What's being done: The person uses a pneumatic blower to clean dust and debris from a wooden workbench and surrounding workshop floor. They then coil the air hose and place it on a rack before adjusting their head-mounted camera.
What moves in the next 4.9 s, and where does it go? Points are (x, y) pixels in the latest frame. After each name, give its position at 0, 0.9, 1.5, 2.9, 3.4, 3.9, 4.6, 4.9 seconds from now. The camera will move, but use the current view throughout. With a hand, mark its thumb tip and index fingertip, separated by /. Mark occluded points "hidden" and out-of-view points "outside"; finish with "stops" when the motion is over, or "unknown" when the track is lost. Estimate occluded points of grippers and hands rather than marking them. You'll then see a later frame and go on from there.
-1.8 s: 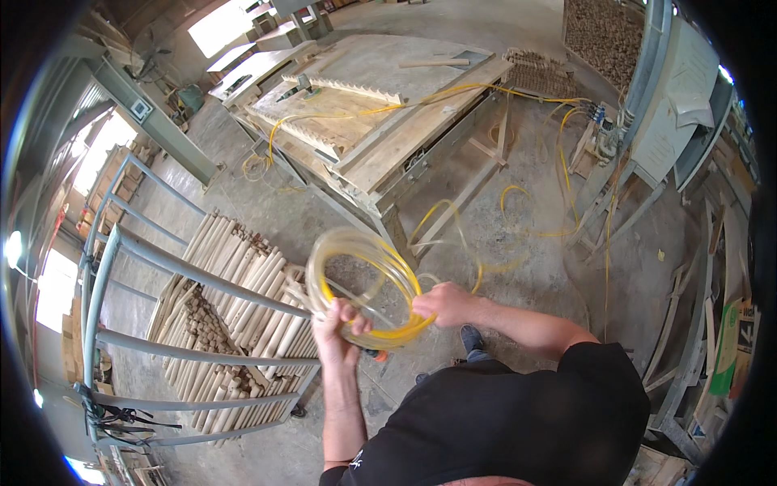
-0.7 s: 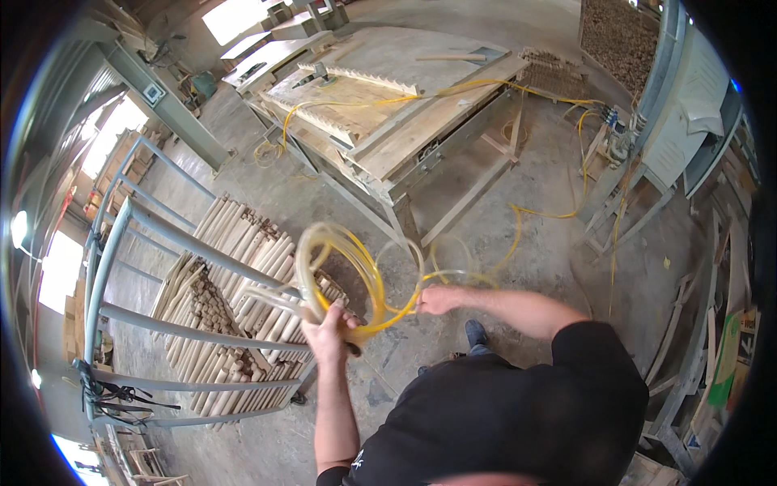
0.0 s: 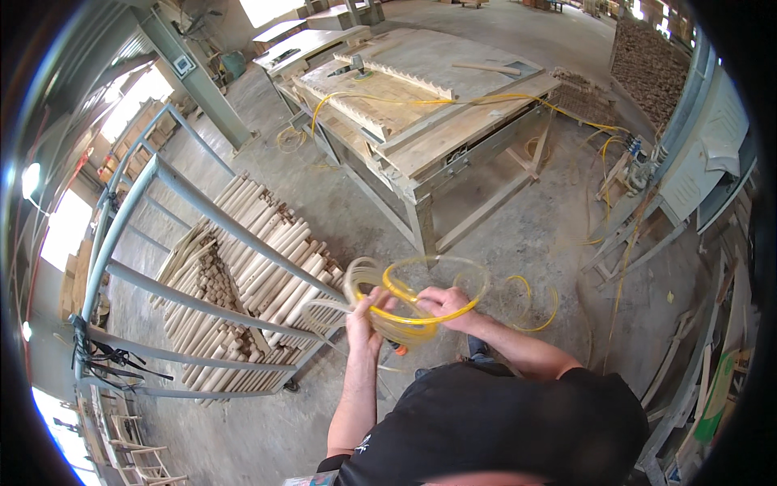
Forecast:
coiled yellow and clear air hose: (401, 306) (261, 265) (401, 260) (519, 74) outside outside (598, 147) (599, 141)
left hand: (371, 298)/(372, 292) (243, 339)/(241, 288) (414, 289)/(410, 286) (537, 7)/(534, 10) outside outside (602, 128)/(604, 134) (607, 125)/(611, 134)
right hand: (420, 305)/(419, 297) (518, 318)/(516, 315) (445, 296)/(444, 290) (520, 168)/(552, 156) (530, 151)/(547, 148) (531, 167)/(530, 170) (612, 143)/(617, 147) (621, 134)/(634, 121)

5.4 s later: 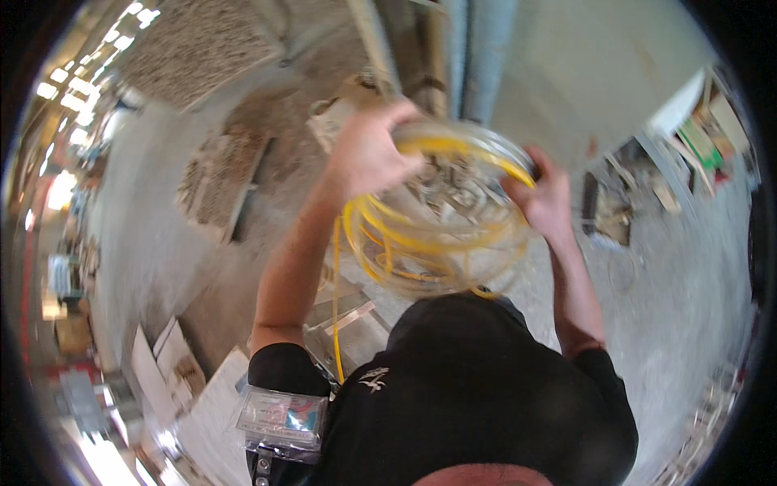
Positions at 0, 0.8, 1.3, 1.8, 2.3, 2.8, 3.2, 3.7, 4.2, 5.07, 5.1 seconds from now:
coiled yellow and clear air hose: (439, 207) (458, 202) (431, 208) (431, 208) (431, 208) (431, 208) (431, 208) (431, 208) (431, 208) hidden hidden
yellow air hose with blue tape: (336, 304) (336, 304) (336, 304) (336, 304) (336, 304) (336, 304) (336, 304) outside outside outside outside
left hand: (424, 161)/(423, 128) (423, 147)/(419, 131) (373, 217)/(348, 199) (514, 428)/(500, 423) (551, 464)/(554, 462) outside outside outside outside outside outside
right hand: (509, 183)/(513, 166) (501, 167)/(507, 155) (493, 220)/(506, 179) (504, 327)/(485, 332) outside outside outside outside outside outside outside

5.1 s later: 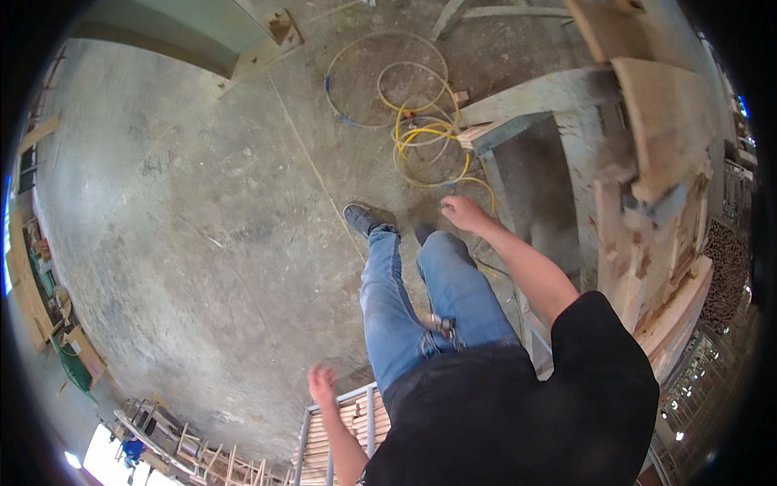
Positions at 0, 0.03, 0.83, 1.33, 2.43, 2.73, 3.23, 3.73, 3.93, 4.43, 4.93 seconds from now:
yellow air hose with blue tape: (422, 136) (422, 136) (405, 117) (487, 98) (591, 63) (586, 47) hidden (435, 9) (435, 26) outside outside
left hand: (327, 376)/(327, 370) (315, 374)/(314, 367) (332, 377)/(314, 372) (368, 189)/(364, 175) unknown
right hand: (443, 213)/(443, 205) (433, 205)/(434, 198) (348, 148)/(353, 147) (394, 118)/(393, 124) (606, 120)/(599, 102) (586, 10)/outside unknown

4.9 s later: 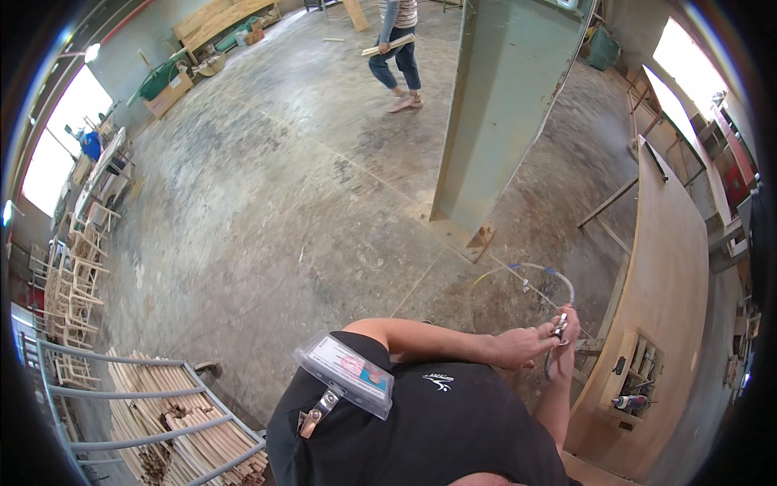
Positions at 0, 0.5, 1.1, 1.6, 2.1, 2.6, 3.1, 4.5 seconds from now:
yellow air hose with blue tape: (510, 266) (561, 309) (493, 371) (520, 362) (540, 293) (530, 279) (546, 284) (492, 299)
metal air blow gun with black nozzle: (559, 330) (584, 324) (607, 329) (632, 333) (558, 284) (560, 314) (545, 293) (502, 339)
left hand: (537, 361)/(549, 345) (530, 403)/(528, 417) (483, 400)/(506, 384) (487, 429)/(509, 430) (493, 381)/(498, 373) (507, 393)/(517, 405) (487, 371)/(482, 367) (421, 352)/(420, 345)
right hand: (569, 309)/(566, 310) (606, 307)/(608, 307) (672, 292)/(671, 285) (652, 321)/(655, 312) (602, 251)/(599, 253) (595, 298)/(590, 297) (595, 261)/(587, 260) (510, 316)/(513, 324)

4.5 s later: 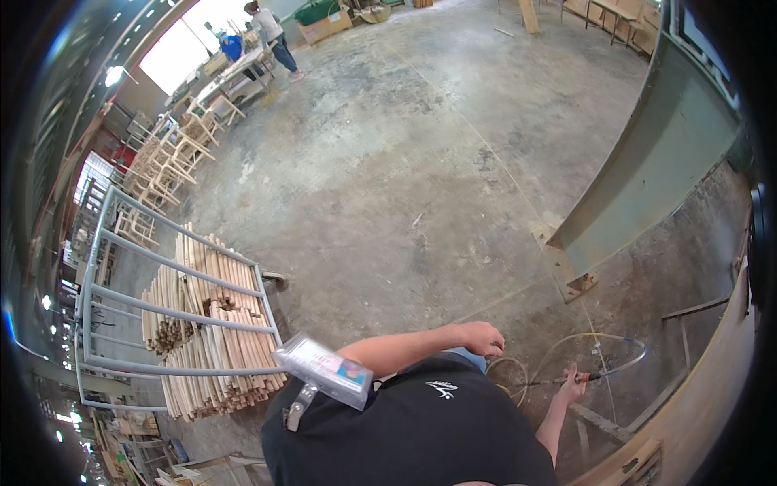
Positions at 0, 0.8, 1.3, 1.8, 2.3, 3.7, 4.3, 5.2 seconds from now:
yellow air hose with blue tape: (571, 340) (507, 388) (493, 376) (556, 321) (502, 391) (484, 384) (485, 391) (502, 428)
metal air blow gun with black nozzle: (565, 380) (585, 384) (534, 298) (657, 351) hidden (513, 357) (510, 389) (606, 447)
left hand: (497, 359)/(498, 353) (467, 426)/(480, 433) (476, 379)/(480, 362) (429, 380)/(454, 392) (406, 369)/(437, 370) (482, 309)/(482, 308) (488, 311)/(487, 310) (474, 409)/(485, 417)
right hand: (578, 364)/(576, 372) (610, 370)/(598, 373) (592, 271)/(574, 284) (675, 335)/(673, 336) (697, 348)/(690, 355) (544, 349)/(535, 355) (535, 396)/(525, 397) (627, 464)/(621, 453)

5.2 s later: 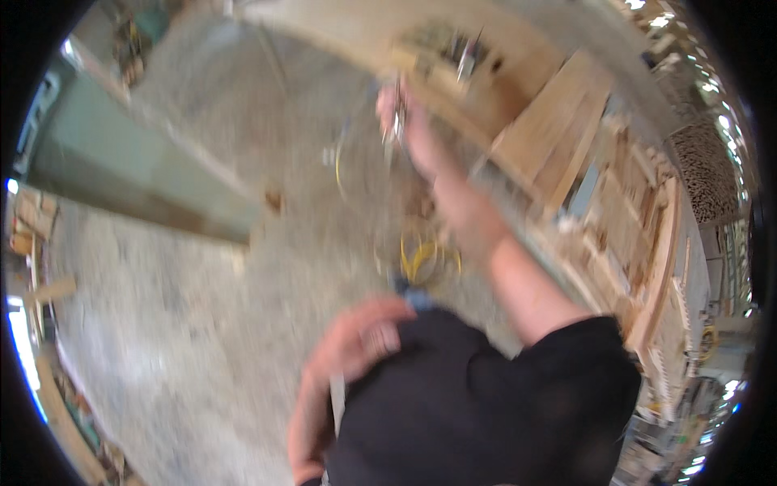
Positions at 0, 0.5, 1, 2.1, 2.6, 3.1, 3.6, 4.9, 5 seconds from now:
yellow air hose with blue tape: (420, 258) (423, 220) (440, 253) (413, 152) (353, 76) (364, 51) (343, 35) (365, 108) (375, 108)
metal air blow gun with black nozzle: (397, 119) (312, 223) (255, 184) (364, 130) (306, 73) (303, 41) (284, 24) (408, 123) (409, 116)
black-handled hammer: hidden (240, 1) (240, 1) (240, 1) (240, 1) (240, 1) (243, 5) (347, 6) (367, 10)
left hand: (401, 338)/(407, 315) (275, 207)/(288, 206) (361, 282)/(356, 273) (399, 115)/(398, 130) (337, 61)/(319, 78) (271, 29)/(270, 32) (234, 15)/(236, 5) (368, 12)/(367, 11) (390, 16)/(388, 16)
right hand: (408, 79)/(397, 95) (289, 188)/(300, 210) (246, 152)/(248, 166) (403, 132)/(405, 100) (340, 73)/(337, 55) (308, 50)/(317, 42) (278, 31)/(293, 29) (385, 118)/(398, 133) (389, 120)/(408, 130)

